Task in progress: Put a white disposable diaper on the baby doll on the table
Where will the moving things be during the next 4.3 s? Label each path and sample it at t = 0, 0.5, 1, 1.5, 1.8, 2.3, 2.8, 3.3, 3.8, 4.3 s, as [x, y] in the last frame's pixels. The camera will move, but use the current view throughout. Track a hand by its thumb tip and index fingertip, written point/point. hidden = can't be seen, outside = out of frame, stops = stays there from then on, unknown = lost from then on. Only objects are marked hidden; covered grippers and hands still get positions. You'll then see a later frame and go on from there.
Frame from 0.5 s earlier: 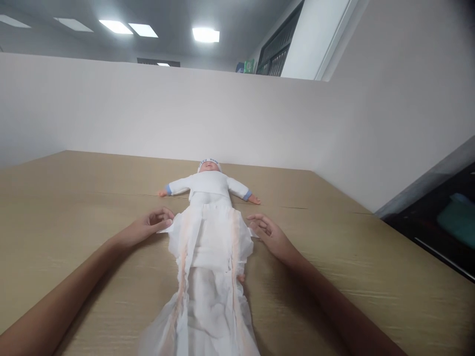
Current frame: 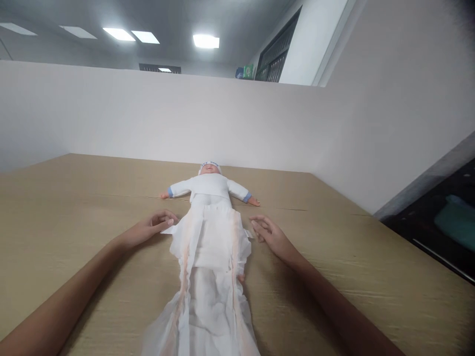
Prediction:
white disposable diaper: [209, 275] [207, 274] [207, 277] [205, 279] [215, 306] [215, 325] [209, 325] [212, 317] [210, 317] [206, 283]
left hand: [174, 219]/[176, 224] [170, 212]/[181, 215] [182, 225]/[188, 214] [182, 226]/[187, 212] [184, 234]/[192, 217] [177, 240]/[200, 232] [188, 232]/[207, 233] [190, 263]/[219, 284] [218, 262]/[226, 267] [230, 226]/[223, 215]

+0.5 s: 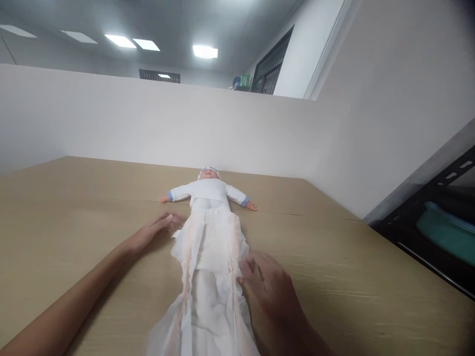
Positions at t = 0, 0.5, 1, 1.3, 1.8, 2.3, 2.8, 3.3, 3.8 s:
white disposable diaper: [208, 277] [208, 280] [206, 282] [216, 308] [217, 325] [210, 326] [213, 319] [211, 319] [207, 286]
left hand: [172, 216]/[181, 219] [183, 229]/[188, 218] [183, 229]/[187, 217] [185, 238]/[192, 221] [177, 244]/[200, 236] [188, 236]/[207, 236] [191, 267]/[220, 287] [219, 264]/[227, 270] [231, 229]/[224, 219]
right hand: [240, 259]/[249, 275] [228, 267]/[237, 275] [233, 270]/[220, 263] [254, 321]/[233, 298] [252, 330]/[247, 299] outside/[182, 311] outside/[180, 350] outside/[178, 350] [197, 305]/[185, 268]

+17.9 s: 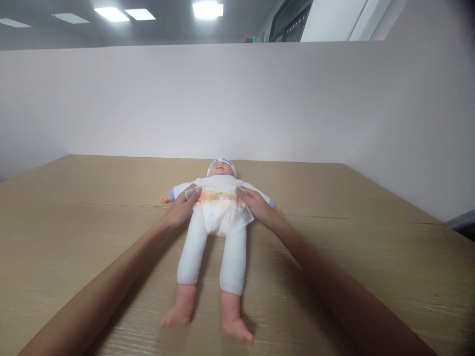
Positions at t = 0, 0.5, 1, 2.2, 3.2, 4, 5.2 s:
white disposable diaper: [220, 210] [223, 210] [230, 216] [228, 218] [224, 220] [223, 222] [223, 240]
left hand: [203, 188]/[204, 197] [204, 187]/[207, 196] [236, 198]/[235, 194] [234, 200]/[240, 194] [239, 202]/[238, 185] [247, 214]/[238, 205] [247, 228]/[239, 207]

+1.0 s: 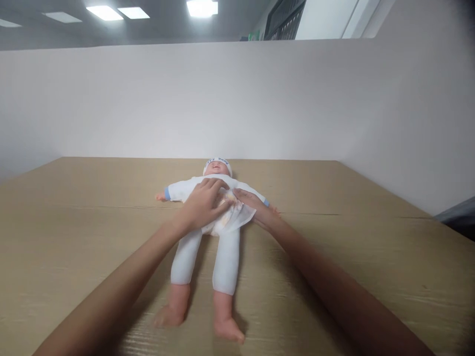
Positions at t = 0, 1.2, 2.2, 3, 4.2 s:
white disposable diaper: [225, 216] [222, 218] [220, 220] [219, 222] [218, 239]
left hand: [230, 198]/[229, 193] [228, 200]/[235, 193] [234, 201]/[233, 184] [242, 213]/[233, 205] [241, 227]/[233, 206]
right hand: [232, 189]/[226, 193] [232, 196]/[234, 204] [231, 197]/[236, 199] [249, 211]/[244, 208] [261, 216]/[253, 219]

